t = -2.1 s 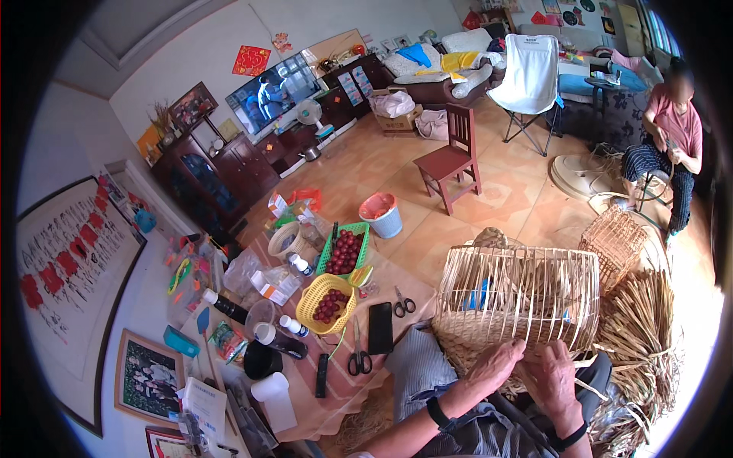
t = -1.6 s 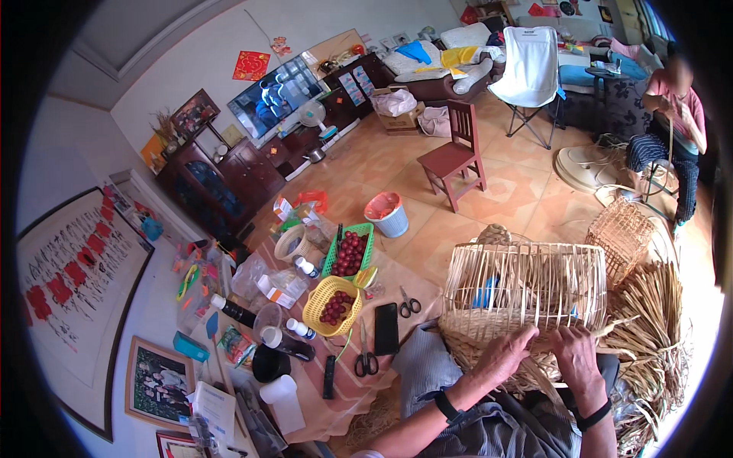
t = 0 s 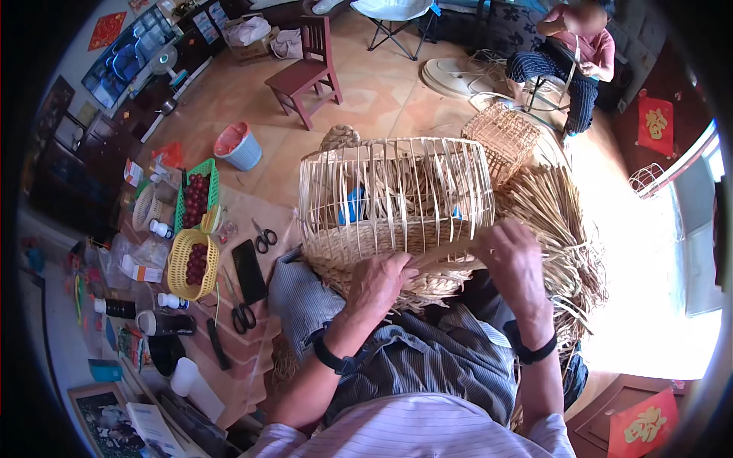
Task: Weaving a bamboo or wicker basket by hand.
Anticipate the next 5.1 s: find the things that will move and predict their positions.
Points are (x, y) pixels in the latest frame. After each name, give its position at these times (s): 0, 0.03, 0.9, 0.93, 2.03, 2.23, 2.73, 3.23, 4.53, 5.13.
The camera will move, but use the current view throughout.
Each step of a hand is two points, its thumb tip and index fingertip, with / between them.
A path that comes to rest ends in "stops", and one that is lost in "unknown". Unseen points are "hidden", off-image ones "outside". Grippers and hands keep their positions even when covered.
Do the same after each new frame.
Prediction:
straw weaving strands: (444, 252) (449, 246) (440, 254) (439, 254) (428, 246) (401, 258) (435, 246) (439, 242) (421, 289) (413, 283)
left hand: (415, 274)/(407, 264) (415, 271)/(404, 265) (415, 263)/(411, 257) (416, 263)/(411, 258) (418, 270)/(418, 254) (430, 276)/(421, 260) (430, 256)/(417, 263) (436, 257)/(418, 270) (399, 261)/(380, 271) (396, 263)/(393, 262)
right hand: (470, 253)/(483, 240) (478, 250)/(492, 236) (448, 236)/(443, 242) (459, 231)/(451, 241) (425, 249)/(419, 236) (426, 250)/(422, 237) (445, 269)/(453, 254) (452, 251)/(456, 260) (475, 289)/(466, 291) (401, 290)/(406, 276)

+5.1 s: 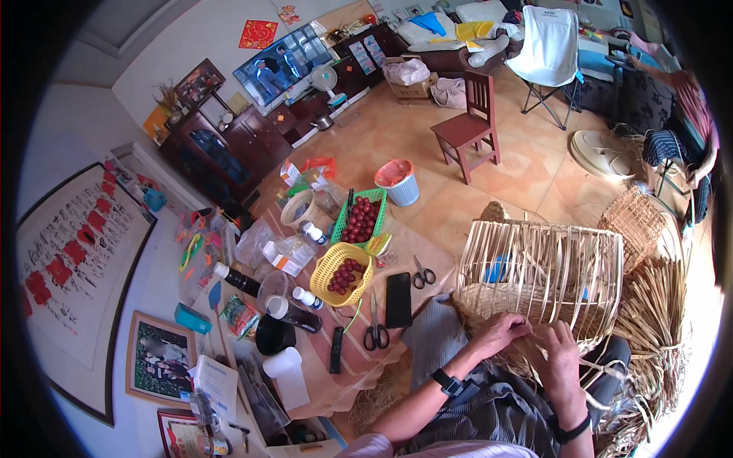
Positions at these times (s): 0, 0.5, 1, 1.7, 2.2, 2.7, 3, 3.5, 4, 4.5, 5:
straw weaving strands: (538, 349) (561, 357) (564, 355) (545, 352) (541, 345) (527, 366) (558, 349) (562, 335) (553, 311) (540, 317) (537, 349)
left hand: (529, 328)/(526, 327) (524, 330)/(526, 329) (518, 332)/(520, 334) (512, 332)/(525, 328) (511, 342)/(526, 329) (511, 350)/(522, 331) (518, 344)/(519, 330) (518, 335)/(522, 322) (529, 352)/(526, 320) (520, 351)/(523, 338) (517, 358)/(524, 335)
right hand: (529, 352)/(538, 341) (533, 346)/(536, 338) (537, 357)/(530, 338) (523, 379)/(532, 371) (551, 350)/(539, 360) (518, 400)/(529, 390) (637, 367)/(606, 387) (521, 330)/(523, 326) (532, 319)/(533, 306) (532, 327)/(536, 319) (542, 346)/(550, 332)

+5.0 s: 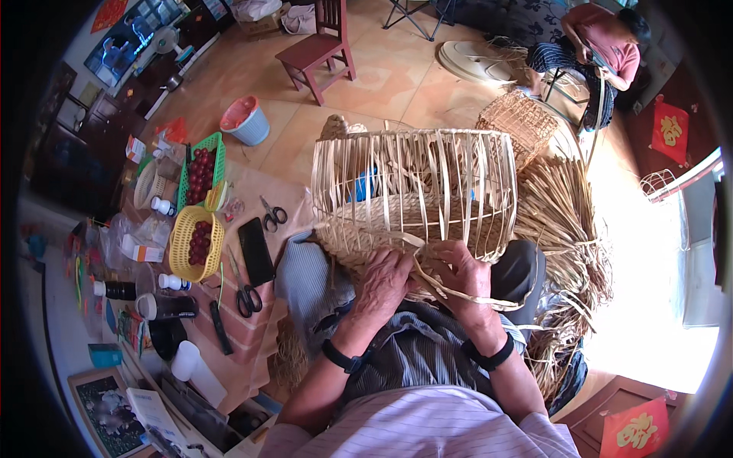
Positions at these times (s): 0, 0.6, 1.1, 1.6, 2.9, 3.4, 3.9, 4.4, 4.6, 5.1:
straw weaving strands: (429, 269) (438, 271) (432, 270) (430, 275) (447, 272) (469, 239) (453, 199) (418, 229) (418, 250) (449, 254)
left hand: (409, 282)/(409, 256) (412, 280)/(413, 258) outside/(446, 451) unknown
right hand: (434, 266)/(439, 248) (457, 292)/(461, 279) (454, 274)/(446, 287) (442, 293)/(447, 304) (433, 314)/(436, 313) (458, 266)/(456, 258) (428, 225)/(428, 218) (428, 246)/(429, 238) (429, 253)/(430, 232) (465, 270)/(468, 259)

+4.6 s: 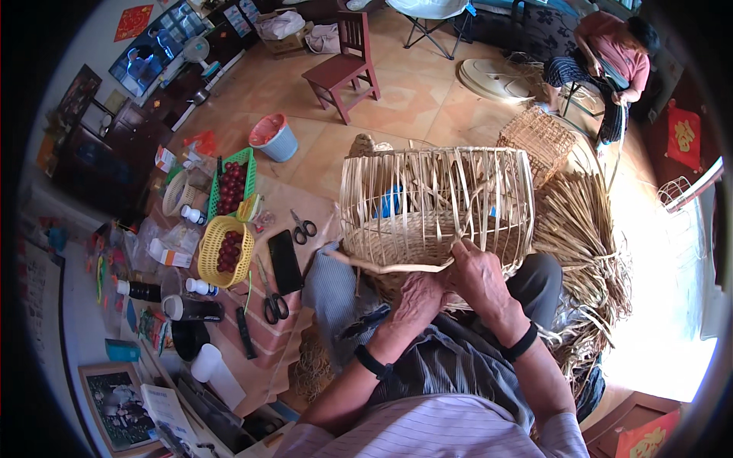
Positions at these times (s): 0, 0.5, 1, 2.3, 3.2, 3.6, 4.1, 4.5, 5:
straw weaving strands: (441, 263) (470, 268) (464, 272) (500, 288) (474, 246) (475, 254) (480, 258) (487, 266) (478, 220)
left hand: (450, 290)/(450, 264) (451, 299)/(446, 271) (443, 281)/(456, 270) (447, 286)/(454, 273) (438, 272)/(439, 256) (437, 275)/(437, 267) (443, 283)/(450, 262) (453, 284)/(455, 265) (451, 289)/(452, 258)
right hand: (451, 266)/(452, 247) (485, 282)/(488, 273) (472, 290)/(480, 300) (577, 298)/(542, 328) (460, 281)/(464, 260) (447, 278)/(453, 269) (446, 284)/(450, 273) (464, 290)/(464, 291) (464, 239)/(469, 236)

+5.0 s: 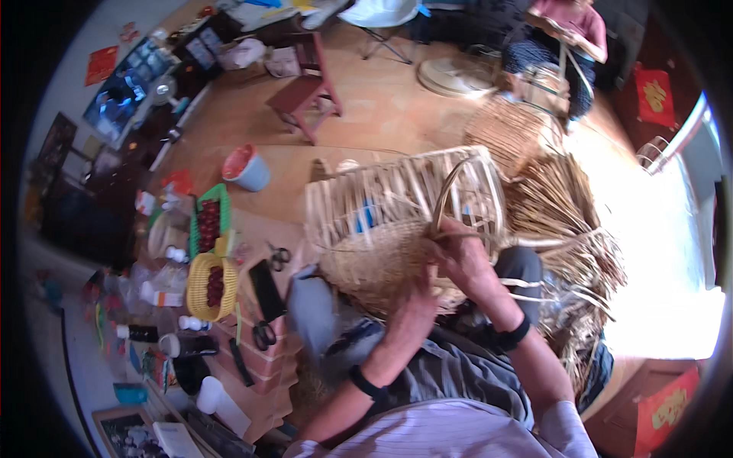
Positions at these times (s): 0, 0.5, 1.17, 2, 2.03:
straw weaving strands: (441, 223) (421, 258) (430, 264) (432, 280) (430, 275)
left hand: (429, 294)/(424, 264) (440, 281)/(434, 265) (439, 288)/(437, 273) (412, 297)/(413, 292) (408, 297)/(408, 292)
right hand: (429, 244)/(434, 241) (438, 262)/(437, 259) (451, 274)/(458, 265) (453, 282)/(456, 282) (453, 276)/(453, 278)

